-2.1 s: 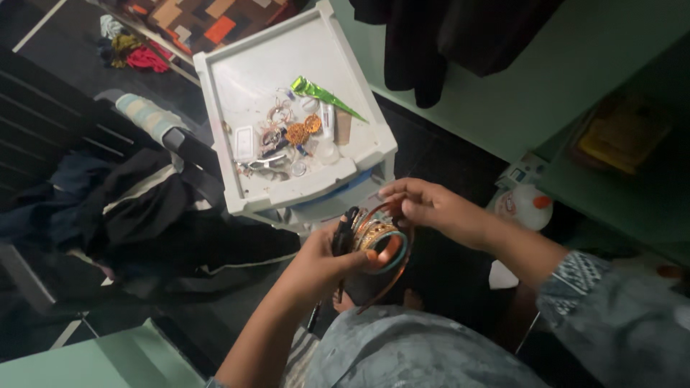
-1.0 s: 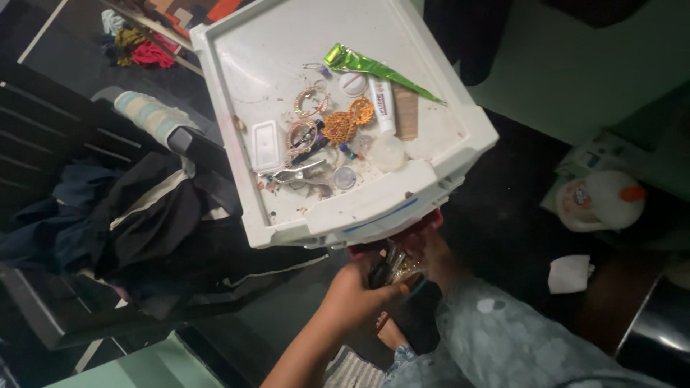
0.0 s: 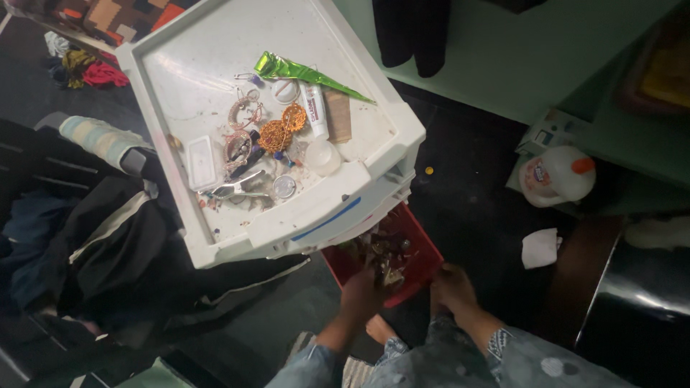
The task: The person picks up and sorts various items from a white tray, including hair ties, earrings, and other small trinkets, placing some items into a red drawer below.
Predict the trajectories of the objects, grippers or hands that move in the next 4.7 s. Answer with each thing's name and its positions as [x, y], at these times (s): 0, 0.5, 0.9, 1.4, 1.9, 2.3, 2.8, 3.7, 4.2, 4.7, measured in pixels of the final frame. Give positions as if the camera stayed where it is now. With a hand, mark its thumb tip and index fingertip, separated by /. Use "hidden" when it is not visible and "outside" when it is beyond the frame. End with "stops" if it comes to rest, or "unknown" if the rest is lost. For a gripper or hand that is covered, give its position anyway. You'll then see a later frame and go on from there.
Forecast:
bunch of bangles: [386, 272] [388, 257] [386, 251] [380, 254] [385, 257] stops
dark makeup pencils: hidden hidden [369, 306] [345, 301] [343, 296] [338, 307] [340, 331] [359, 324] [362, 313] [337, 321]
left hand: [398, 283]/[381, 268] [391, 261]/[386, 253] [390, 270]/[386, 258] [364, 260]/[353, 250] [359, 265]/[357, 253] [357, 259]/[353, 244] [381, 294]/[381, 289] [380, 273]/[378, 269] [375, 265]/[375, 262] [340, 294]/[343, 290]
right hand: [437, 273]/[440, 267] [399, 269]/[393, 261] [393, 254]/[388, 245] [385, 255]/[381, 244] [407, 256]/[397, 244] [421, 255]/[415, 251] [403, 277]/[391, 259] [428, 254]/[430, 251] [423, 247]/[420, 240] [415, 286]/[415, 278]

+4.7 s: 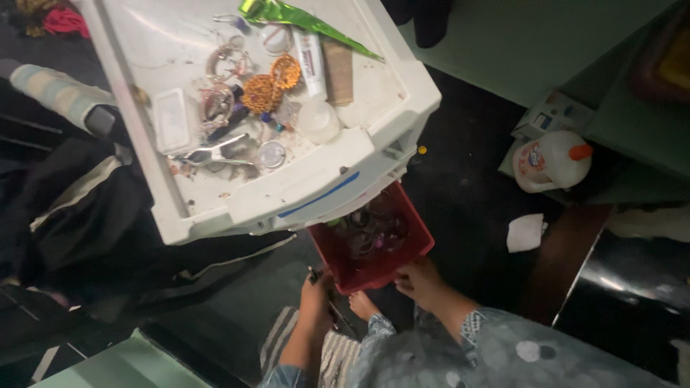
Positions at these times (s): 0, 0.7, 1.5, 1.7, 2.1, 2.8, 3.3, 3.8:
dark makeup pencils: [326, 297] [327, 322] [184, 220] [163, 132] [209, 134] [181, 116] [176, 138] [205, 194]
clear rectangular plastic box: [174, 121] [174, 121] hidden hidden hidden [220, 126] [225, 73] [243, 112]
left hand: [329, 270]/[333, 266] [325, 274]/[329, 275] [178, 142]/[181, 135] [193, 113]/[194, 104] [226, 159]/[227, 103] [226, 109]/[211, 99] [185, 58]/[200, 63] [207, 88]/[252, 109]
right hand: [404, 264]/[405, 257] [380, 224]/[372, 211] [321, 122]/[304, 92] [319, 130]/[294, 82] [325, 137]/[299, 91] [321, 99]/[303, 76] [255, 69]/[247, 68] [252, 97]/[259, 91]

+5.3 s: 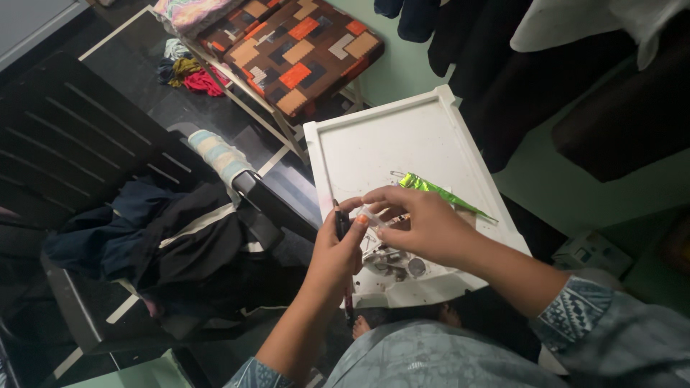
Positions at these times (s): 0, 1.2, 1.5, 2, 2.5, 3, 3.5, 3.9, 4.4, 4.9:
dark makeup pencils: [346, 269] [338, 237] [332, 244] [315, 243] [313, 238] [384, 246] [337, 271] [330, 282] [333, 287] [329, 281]
clear rectangular plastic box: [370, 219] [365, 222] [366, 223] [355, 233] stops
small round translucent cup: hidden [446, 259] [449, 258] [451, 253] [458, 239] [426, 219] [360, 210] [347, 214] [349, 219] [358, 221]
rose-gold hoop earring: [384, 207] [384, 207] [384, 207] [384, 207] [384, 207] [384, 207] [384, 207] [381, 212] [390, 209] [400, 206]
left hand: [365, 218]/[363, 204] [360, 241]/[353, 220] [357, 243]/[348, 229] [334, 242]/[322, 220] [335, 230]/[332, 213] [417, 244]/[410, 217] [356, 214]/[354, 221] [337, 214]/[338, 215] [338, 216]/[343, 216] [347, 222]/[350, 210]
right hand: [379, 233]/[363, 203] [440, 277]/[423, 249] [455, 269]/[437, 248] [467, 245]/[445, 238] [470, 219]/[448, 226] [433, 190]/[418, 206] [392, 219]/[382, 199] [390, 235]/[379, 219] [392, 223]/[386, 213] [399, 203]/[396, 195]

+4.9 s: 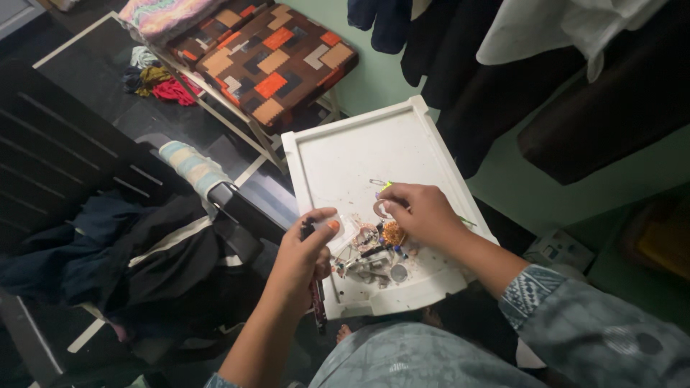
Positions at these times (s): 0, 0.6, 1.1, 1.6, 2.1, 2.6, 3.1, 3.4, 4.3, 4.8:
dark makeup pencils: [316, 286] [317, 279] [320, 215] [321, 256] [305, 250] [297, 257] [314, 254] [327, 277] [313, 251] [313, 257]
small round translucent cup: [344, 225] [335, 219] [351, 180] [337, 198] [323, 217] [319, 220] [339, 220] hidden hidden hidden
rose-gold hoop earring: [385, 209] [388, 216] [378, 204] [367, 222] [365, 224] [365, 217] [365, 208] [368, 214] [340, 203] [351, 193]
rose-gold hoop earring: [367, 237] [367, 237] [367, 237] [367, 237] [367, 237] [350, 232] [395, 226] [385, 231] [354, 217] [360, 209]
left hand: [333, 226]/[335, 214] [345, 217]/[343, 212] [363, 191]/[360, 179] [362, 207]/[365, 206] [338, 221]/[333, 201] [331, 226]/[327, 211] [351, 226]/[351, 211] [370, 225]/[373, 223] [347, 217]/[346, 215] [352, 211]/[349, 204]
right hand: [384, 206]/[380, 198] [393, 205]/[386, 203] [389, 191]/[382, 185] [377, 210]/[372, 206] [363, 210]/[360, 211] [355, 228]/[365, 222] [372, 195]/[374, 204] [369, 185]/[369, 204] [423, 198]/[421, 189] [430, 252]/[421, 214]

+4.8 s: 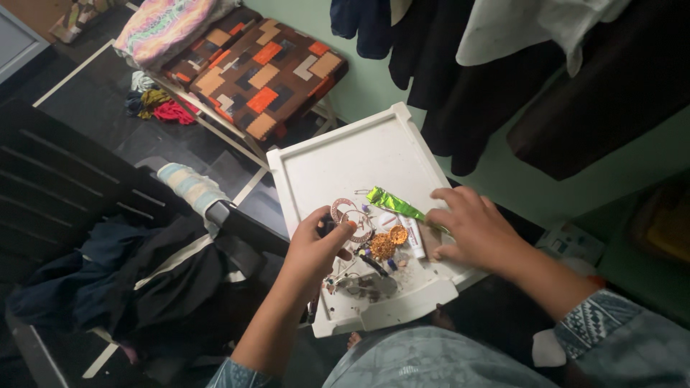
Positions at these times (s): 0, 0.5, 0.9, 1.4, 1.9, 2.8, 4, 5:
dark makeup pencils: [318, 275] [319, 277] [319, 278] [319, 281] [311, 285] [309, 296] [262, 325] [319, 308]
rose-gold hoop earring: [345, 212] [347, 212] [345, 214] [346, 215] [333, 216] [319, 224] [251, 252] [339, 239]
rose-gold hoop earring: [358, 225] [362, 222] [361, 222] [364, 226] [356, 226] [342, 231] [252, 257] [345, 255]
brown cardboard piece: [431, 242] [429, 242] [430, 247] [433, 208] [497, 170] [484, 288] stops
green foil henna cone: [401, 207] [401, 207] [401, 207] [401, 207] [401, 207] [388, 194] [378, 211] [390, 211]
left hand: [353, 225]/[350, 217] [355, 224]/[350, 213] [353, 226]/[350, 217] [356, 228]/[355, 220] [343, 228]/[340, 221] [327, 236]/[326, 231] [260, 260]/[262, 253] [347, 253]/[344, 241]
right hand: [437, 260]/[424, 221] [434, 266]/[423, 227] [434, 259]/[426, 242] [434, 221]/[424, 198] [494, 176]/[491, 148] [406, 212]/[396, 203] [305, 200]/[297, 167] [405, 231]/[393, 208]

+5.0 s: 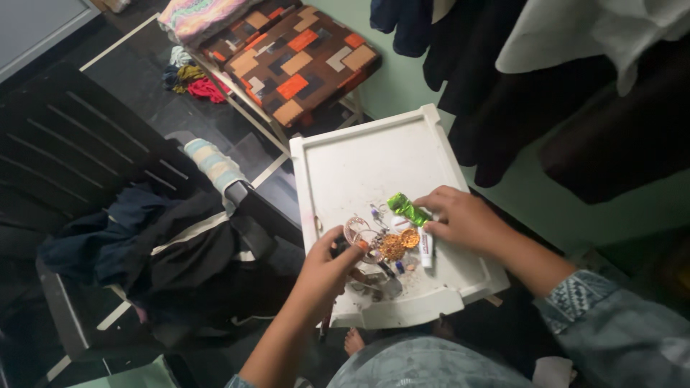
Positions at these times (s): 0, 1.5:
green foil henna cone: [409, 210] [427, 186]
white ointment tube: [426, 247] [422, 210]
right hand: [424, 232]/[414, 207] [416, 228]/[416, 232]

